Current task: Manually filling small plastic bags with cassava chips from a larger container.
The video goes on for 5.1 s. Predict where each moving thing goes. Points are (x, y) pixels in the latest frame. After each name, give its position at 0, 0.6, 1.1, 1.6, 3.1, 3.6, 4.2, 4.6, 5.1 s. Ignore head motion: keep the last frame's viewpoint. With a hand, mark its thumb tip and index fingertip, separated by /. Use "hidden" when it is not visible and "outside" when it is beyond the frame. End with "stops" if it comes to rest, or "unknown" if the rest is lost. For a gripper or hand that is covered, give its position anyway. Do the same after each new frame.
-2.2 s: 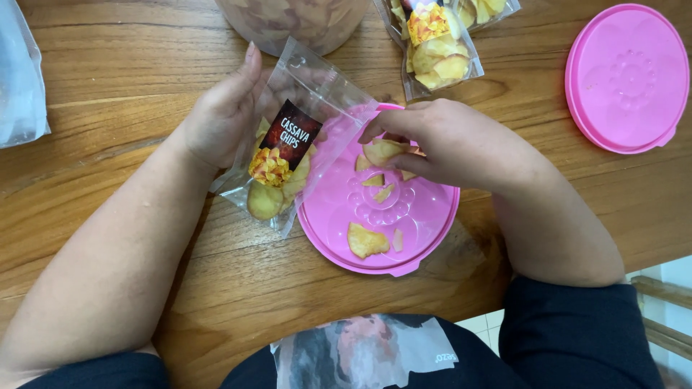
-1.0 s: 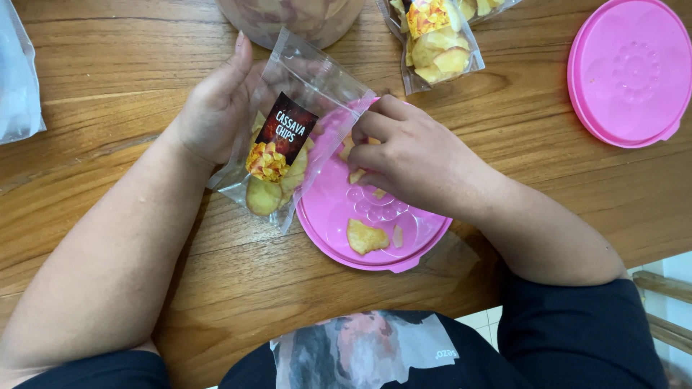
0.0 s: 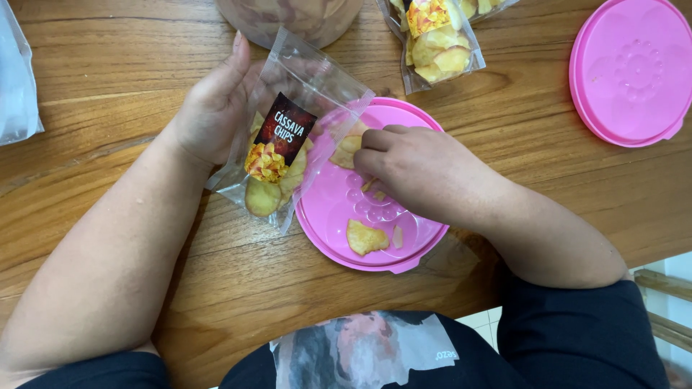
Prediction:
clear cassava chips bag: (284, 133) (285, 132) (286, 133) (286, 134) (289, 131) (285, 132) (285, 133) (283, 135) (290, 170)
small broken chip pieces: (370, 185) (397, 162) (396, 167) (382, 195) hidden (381, 211) (333, 205) (354, 192) (354, 127)
left hand: (242, 38)/(325, 72) (242, 40)/(326, 75) (242, 42)/(326, 74) (239, 37)/(322, 72) (243, 39)/(327, 74) (239, 37)/(324, 75) (239, 38)/(323, 74) (251, 49)/(317, 70) (297, 104)/(334, 117)
right hand: (369, 180)/(376, 175) (410, 156)/(402, 147) (403, 162)/(403, 160) (384, 195)/(392, 191) (416, 217)/(407, 223) (388, 207)/(403, 201) (333, 209)/(336, 197) (359, 202)/(361, 186) (354, 139)/(372, 124)

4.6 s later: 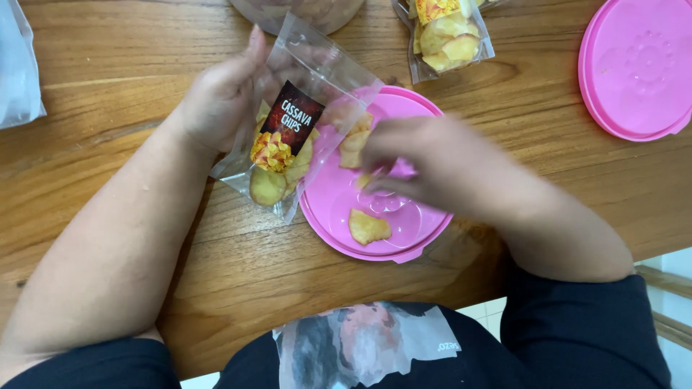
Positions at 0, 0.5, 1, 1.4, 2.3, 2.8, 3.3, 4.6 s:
clear cassava chips bag: (292, 123) (297, 159) (299, 164) (286, 134) stops
broad yellow cassava chip: (369, 227) (369, 227) (369, 227) (369, 227) (369, 227) (369, 227) (371, 202) (379, 190)
oval orange-edged cassava chip: (419, 141) (419, 141) (419, 141) (419, 141) (413, 168) (396, 146) stops
small broken chip pieces: (365, 182) (369, 115) (343, 134) hidden hidden hidden hidden hidden
left hand: (263, 33)/(328, 57) (307, 91)/(343, 106) (315, 103)/(343, 112) (278, 58)/(329, 74) (282, 57)/(331, 75) (280, 56)/(330, 76) (279, 57)/(329, 76) (278, 56)/(325, 78)
right hand: (367, 193)/(369, 176) (364, 128)/(382, 114) (363, 147)/(354, 126) (394, 151)/(412, 129) (418, 158)/(436, 154) (370, 238)/(363, 194) (390, 203)/(377, 184) (391, 195)/(375, 186)

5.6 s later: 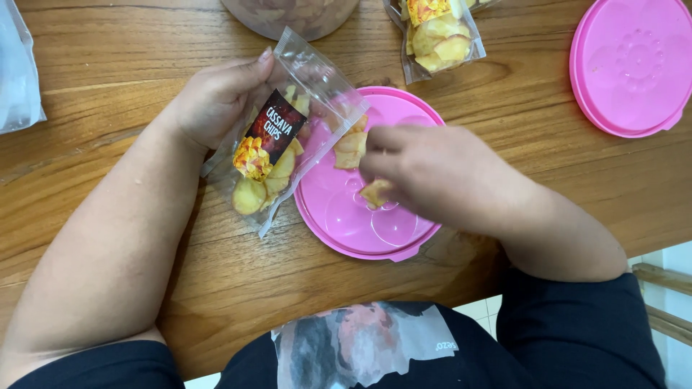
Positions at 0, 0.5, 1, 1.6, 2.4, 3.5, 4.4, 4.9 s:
clear cassava chips bag: (282, 131) (280, 130) (280, 130) (282, 130) (298, 175) (325, 151) (263, 109) (272, 127)
broad yellow cassava chip: (375, 193) (378, 196) (365, 202) (383, 169) (387, 132) hidden hidden hidden
left hand: (269, 59)/(320, 77) (268, 60)/(319, 75) (268, 57)/(321, 76) (271, 58)/(321, 74) (315, 114)/(339, 128) (312, 133)/(359, 95) (250, 30)/(285, 77) (269, 50)/(310, 65)
right hand: (372, 190)/(377, 177) (387, 195)/(377, 182) (366, 199)/(374, 195) (386, 176)/(388, 160) (396, 140)/(402, 131) (373, 225)/(345, 141) (351, 132)/(360, 90) (377, 117)/(378, 98)

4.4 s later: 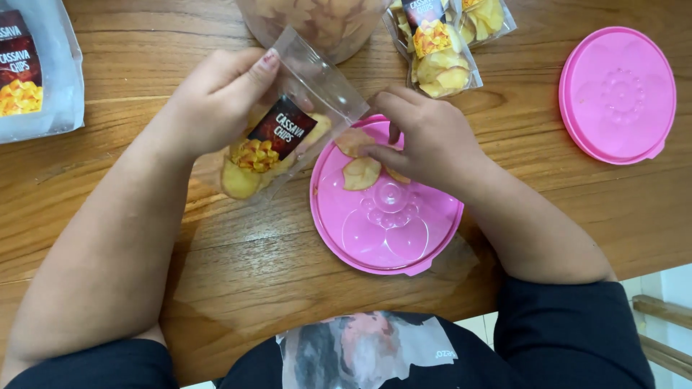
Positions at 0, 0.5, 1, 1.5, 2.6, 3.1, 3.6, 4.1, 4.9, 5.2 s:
clear cassava chips bag: (285, 124) (290, 141) (301, 149) (300, 170) (297, 175) (296, 191) (294, 188) (289, 185) (294, 195) (307, 203)
oval orange-edged cassava chip: (398, 173) (398, 173) (409, 156) (373, 123) (336, 130) (338, 137) (340, 144) (342, 152) (331, 170) hidden
left hand: (281, 57)/(305, 98) (293, 74)/(327, 88) (306, 85)/(342, 101) (315, 106)/(329, 132) (314, 112)/(289, 145) (331, 129)/(312, 162) (331, 125)/(316, 157) (323, 134)/(358, 126) (333, 145)/(374, 139) (346, 156)/(329, 183)
right hand: (360, 148)/(371, 112) (384, 136)/(386, 120) (416, 153)/(420, 146) (381, 118)/(385, 101) (366, 130)/(374, 125) (342, 173)/(331, 171) (353, 169)/(325, 162) (355, 149)/(369, 131) (357, 173)/(370, 170) (333, 183)/(350, 179)

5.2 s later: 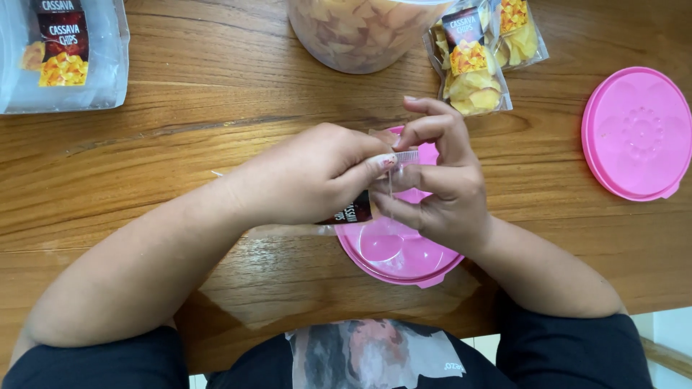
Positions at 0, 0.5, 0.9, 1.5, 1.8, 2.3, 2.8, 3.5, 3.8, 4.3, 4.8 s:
clear cassava chips bag: (344, 205) (348, 207) (361, 161) (393, 129) (386, 142) (392, 159) (396, 168) (381, 172) (381, 160) (368, 166) (293, 77)
left hand: (390, 163)/(368, 188) (395, 162)/(393, 184) (367, 183)/(371, 77) (342, 178)/(376, 72) (340, 177)/(377, 98) (368, 189)/(388, 128) (374, 206)/(403, 134) (386, 203)/(386, 154) (383, 191)/(382, 156) (367, 219)/(408, 138) (290, 108)/(309, 24)
right hand: (371, 188)/(388, 187) (373, 196)/(369, 179) (402, 152)/(407, 146) (438, 137)/(446, 115) (449, 159)/(456, 147) (403, 170)/(409, 154) (434, 180)/(408, 181) (398, 190)/(356, 169) (424, 171)/(373, 154) (456, 165)/(403, 141) (457, 149)/(422, 122)

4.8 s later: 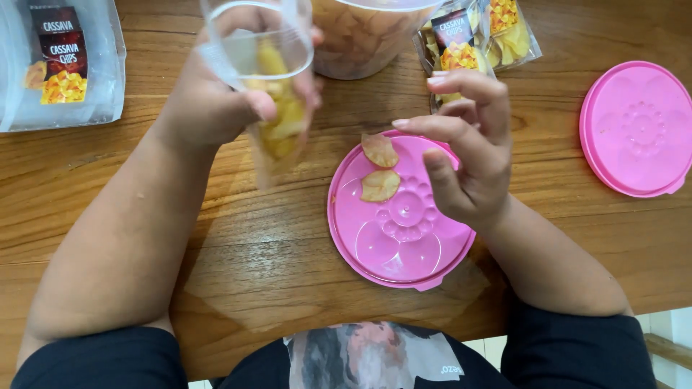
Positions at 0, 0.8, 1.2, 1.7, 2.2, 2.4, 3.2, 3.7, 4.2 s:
clear cassava chips bag: (270, 86) (289, 107) (347, 103) (334, 140) (324, 166) (319, 147) (353, 235) (379, 257) (380, 144)
left hand: (267, 117)/(285, 35) (277, 143)/(347, 74) (306, 180)/outside (320, 144)/(283, 140) (274, 224)/(299, 177) (276, 155)/(252, 153) (327, 230)/(296, 227) (347, 264)/(332, 260) (370, 132)/(327, 38)
right hand: (435, 151)/(402, 125) (356, 208)/(367, 109) (354, 186)/(382, 118) (349, 190)/(359, 138) (351, 200)/(353, 142) (353, 203)/(356, 140) (363, 288)/(318, 208) (360, 245)/(317, 171) (429, 143)/(432, 149)

